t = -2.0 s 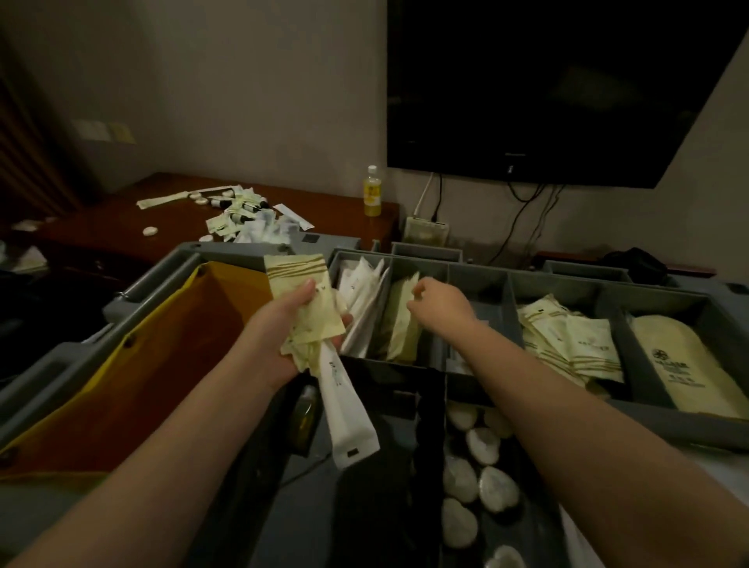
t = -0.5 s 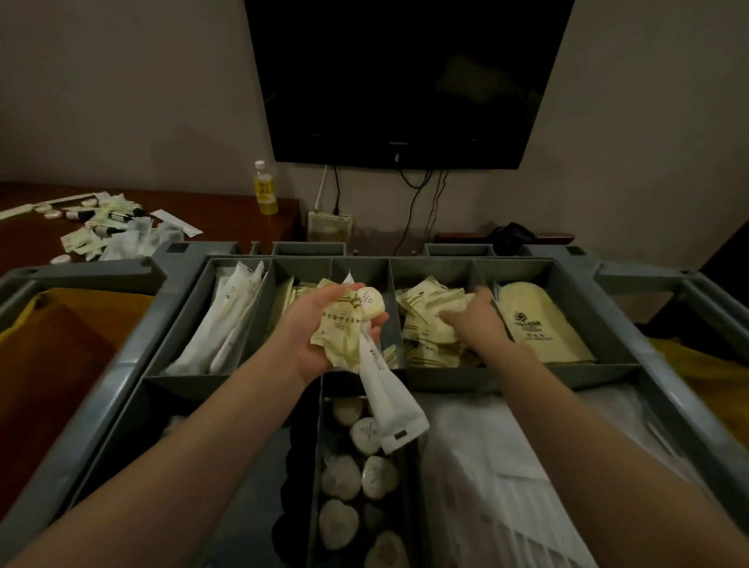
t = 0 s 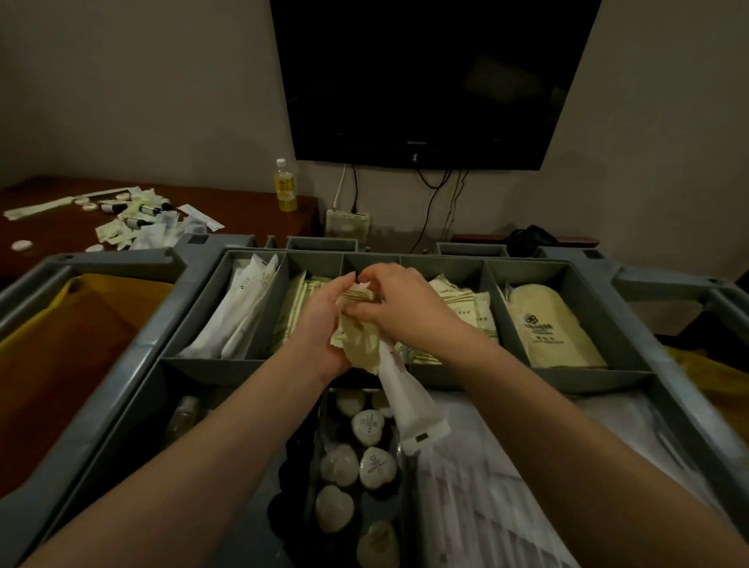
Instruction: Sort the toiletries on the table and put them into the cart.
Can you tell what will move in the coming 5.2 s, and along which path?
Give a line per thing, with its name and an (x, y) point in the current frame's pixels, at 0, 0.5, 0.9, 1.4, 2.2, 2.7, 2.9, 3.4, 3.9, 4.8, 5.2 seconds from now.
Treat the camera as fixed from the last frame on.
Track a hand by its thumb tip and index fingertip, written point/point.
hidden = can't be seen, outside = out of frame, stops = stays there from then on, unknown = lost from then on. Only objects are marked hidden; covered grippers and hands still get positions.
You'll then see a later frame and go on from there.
long white packet: (408, 401) (389, 390) (375, 413) (386, 406) (304, 378) (270, 385) (282, 362) (235, 293) (244, 279) hidden hidden
yellow striped sachet: (359, 330) (351, 299) (380, 293) (392, 286) (460, 317) (460, 317) (460, 317) (460, 317) (460, 317) hidden hidden
heart-shaped soap: hidden hidden hidden hidden (324, 290) (359, 429) (359, 429) hidden hidden hidden hidden
left hand: (357, 276)/(388, 282) (325, 274)/(363, 282) (368, 261)/(392, 283) (371, 280)/(389, 286) (306, 279)/(313, 257) (269, 316)/(258, 266) (275, 303)/(278, 276) (192, 280)/(200, 269) (108, 332)/(127, 317) outside outside
right hand: (342, 301)/(355, 273) (334, 261)/(343, 265) (379, 236)/(389, 237) (414, 244)/(408, 260) (316, 292)/(319, 284) (351, 377)/(343, 358) (265, 343)/(277, 334) (225, 261)/(234, 247) (212, 334)/(220, 323) outside outside

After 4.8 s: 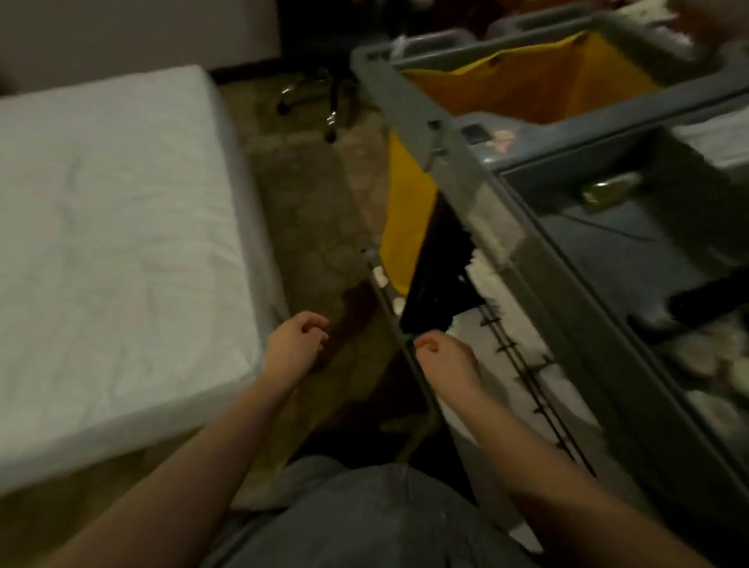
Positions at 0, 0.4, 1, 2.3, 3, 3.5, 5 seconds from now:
heart-shaped soap: outside outside outside outside (599, 6) hidden hidden
heart-shaped soap: (583, 34) (583, 34) (583, 34) (583, 34) (646, 49) hidden hidden
small dark bottle with white label: hidden hidden hidden (631, 30) (631, 30) (631, 30) outside
frosted toiletry packet: hidden hidden hidden (671, 70) (671, 70) (671, 70) (677, 51)
clear cotton swab packet with pink strip: hidden hidden hidden (609, 52) (609, 52) (609, 52) (654, 24)
wide yellow striped sachet: hidden hidden hidden (602, 21) (602, 21) (600, 34) (593, 8)
left hand: (315, 330)/(328, 325) (210, 263)/(224, 255) (218, 16)/(227, 18) outside (596, 12)/(601, 7) (633, 31)/(625, 19) (617, 7)/(613, 7)
right hand: (421, 344)/(411, 341) (277, 203)/(276, 207) (283, 17)/(275, 10) outside (644, 41)/(659, 53) (634, 38)/(676, 51) (691, 17)/(727, 26)

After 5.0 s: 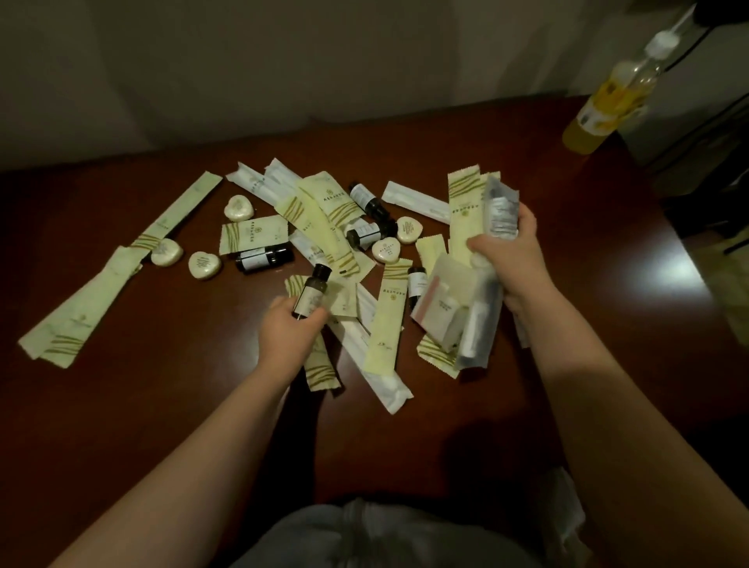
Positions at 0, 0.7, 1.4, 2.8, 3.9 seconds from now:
small dark bottle with white label: (311, 293) (318, 265) (279, 459) hidden outside
frosted toiletry packet: (491, 269) (400, 288) outside hidden hidden
clear cotton swab packet with pink strip: (447, 299) (338, 321) outside hidden hidden
bunch of long yellow packets: (466, 217) (381, 207) outside hidden hidden
wide yellow striped sachet: (316, 357) (308, 401) outside hidden hidden
left hand: (323, 305)/(319, 311) (330, 285)/(341, 310) (279, 564)/(275, 559) unknown
right hand: (469, 243)/(507, 203) (380, 241)/(418, 205) outside unknown

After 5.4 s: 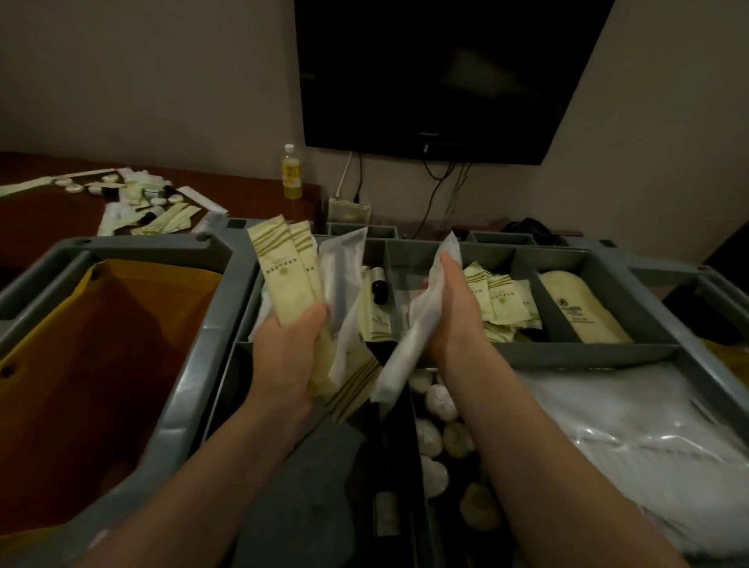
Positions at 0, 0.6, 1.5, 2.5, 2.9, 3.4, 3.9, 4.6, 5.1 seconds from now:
small dark bottle with white label: (379, 285) (379, 285) (379, 285) (376, 279) (373, 270) (366, 260) (370, 365) (360, 373) (360, 373)
frosted toiletry packet: (419, 322) (461, 235) (417, 300) hidden hidden (418, 310) stops
frosted razor packet: (343, 287) (316, 281) (319, 285) (277, 293) (275, 290) (270, 288) (260, 296) (291, 310) (253, 311)
bunch of long yellow packets: (290, 287) (269, 276) (272, 291) (226, 296) (223, 294) (220, 297) (209, 299) (239, 301) (202, 315)
wide yellow striped sachet: (350, 381) (324, 365) (333, 377) (292, 387) (291, 389) (291, 388) (281, 384) (296, 399) (279, 393)
left hand: (322, 305)/(326, 301) (297, 292)/(299, 285) (301, 306)/(301, 300) (253, 313)/(251, 308) (250, 314)/(243, 307) (248, 314)/(245, 307) (242, 315)/(238, 307) (266, 324)/(267, 317) (239, 334)/(234, 319)
right hand: (432, 257)/(420, 276) (456, 225)/(473, 225) (414, 288)/(422, 280) (384, 296)/(372, 289) (380, 286)/(381, 280) (370, 259)/(366, 251) (360, 358)/(356, 339) (367, 500)/(344, 480) (368, 537)/(346, 483)

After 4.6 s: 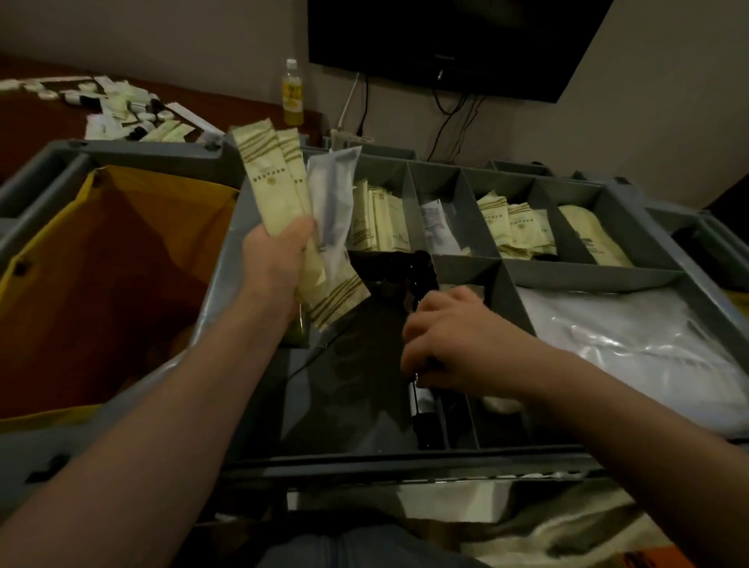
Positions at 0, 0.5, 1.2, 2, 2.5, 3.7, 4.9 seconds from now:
small dark bottle with white label: (421, 396) (422, 384) (434, 381) hidden hidden hidden hidden
frosted razor packet: (332, 205) (296, 197) (305, 196) (397, 238) (436, 221) (451, 205) (451, 205)
clear cotton swab packet with pink strip: hidden hidden hidden hidden hidden (457, 181) (553, 155)
bunch of long yellow packets: (279, 193) (243, 203) (250, 202) (344, 208) (370, 187) (413, 153) (469, 181)
yellow striped sachet: hidden hidden hidden hidden hidden (525, 175) (527, 230)
wide yellow striped sachet: (334, 295) (317, 289) (322, 293) (378, 335) (413, 303) (440, 257) (499, 258)
left hand: (307, 218)/(304, 215) (283, 224)/(271, 214) (285, 220)/(272, 211) (369, 238)/(371, 231) (400, 198)/(392, 194) (431, 173)/(431, 161) (492, 189)/(486, 192)
right hand: (408, 379)/(383, 365) (409, 408)/(386, 367) (417, 374)/(443, 342) (432, 284)/(435, 284) (480, 193)/(477, 218) (558, 166)/(581, 145) (549, 148)/(560, 166)

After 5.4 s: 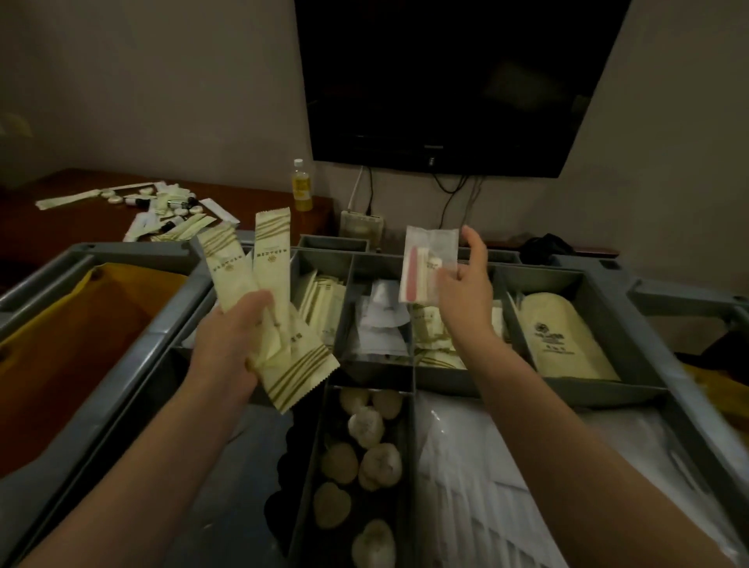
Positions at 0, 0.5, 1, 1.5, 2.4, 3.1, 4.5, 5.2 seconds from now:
heart-shaped soap: hidden hidden hidden hidden (260, 299) (302, 335) (324, 534) hidden
clear cotton swab packet with pink strip: (428, 266) (359, 322) (364, 331) (370, 341) (370, 341) (370, 341) hidden hidden
bunch of long yellow packets: (254, 281) (224, 296) (280, 279) (354, 278) (312, 316) stops
wide yellow striped sachet: (294, 365) (252, 386) (275, 383) (237, 349) (293, 294) (437, 313) (464, 338) (464, 338)
left hand: (267, 292)/(265, 285) (236, 309)/(241, 302) (293, 298)/(298, 289) (262, 304)/(262, 292) (271, 272)/(267, 261) (311, 335)/(317, 290) outside outside
right hand: (446, 265)/(457, 229) (366, 342)/(357, 318) (263, 277)/(261, 279) (339, 260)/(347, 261) (305, 278)/(326, 251) (441, 316)/(443, 300) (330, 548)/(330, 541) (324, 539)/(307, 529)

